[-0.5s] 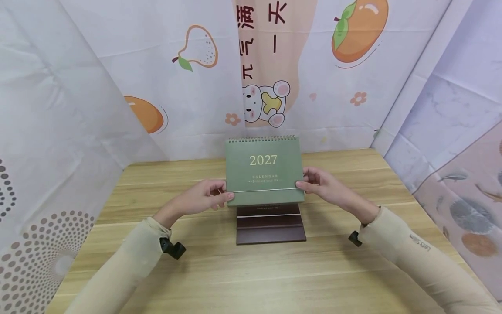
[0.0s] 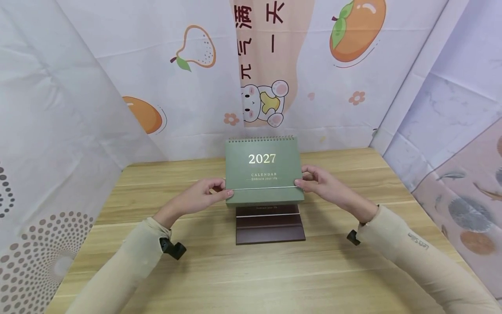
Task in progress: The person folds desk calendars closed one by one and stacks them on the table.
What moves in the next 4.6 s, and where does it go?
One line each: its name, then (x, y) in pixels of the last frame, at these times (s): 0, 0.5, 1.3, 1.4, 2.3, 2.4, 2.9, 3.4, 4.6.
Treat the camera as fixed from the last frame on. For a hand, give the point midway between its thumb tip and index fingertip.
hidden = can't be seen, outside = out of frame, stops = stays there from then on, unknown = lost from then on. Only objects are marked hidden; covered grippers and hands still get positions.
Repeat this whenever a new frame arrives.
green 2027 desk calendar: (264, 172) (263, 175) (264, 182) (264, 183) (265, 188) (266, 190) (267, 195) (268, 198) (270, 207)
left hand: (224, 198) (223, 200) (223, 198) (222, 198) (230, 196) (231, 196) (232, 198) (234, 201) (242, 210)
right hand: (295, 180) (294, 181) (293, 183) (293, 181) (294, 178) (295, 179) (295, 184) (295, 188) (292, 196)

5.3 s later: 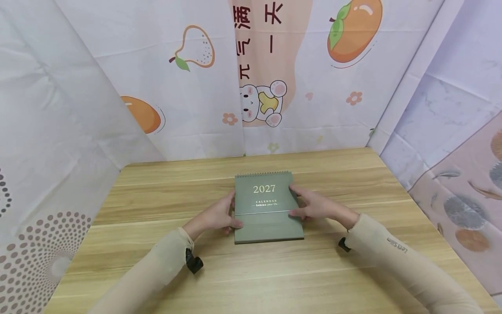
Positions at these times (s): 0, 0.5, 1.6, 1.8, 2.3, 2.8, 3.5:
right hand: (289, 199) (287, 203) (287, 204) (288, 203) (288, 208) stops

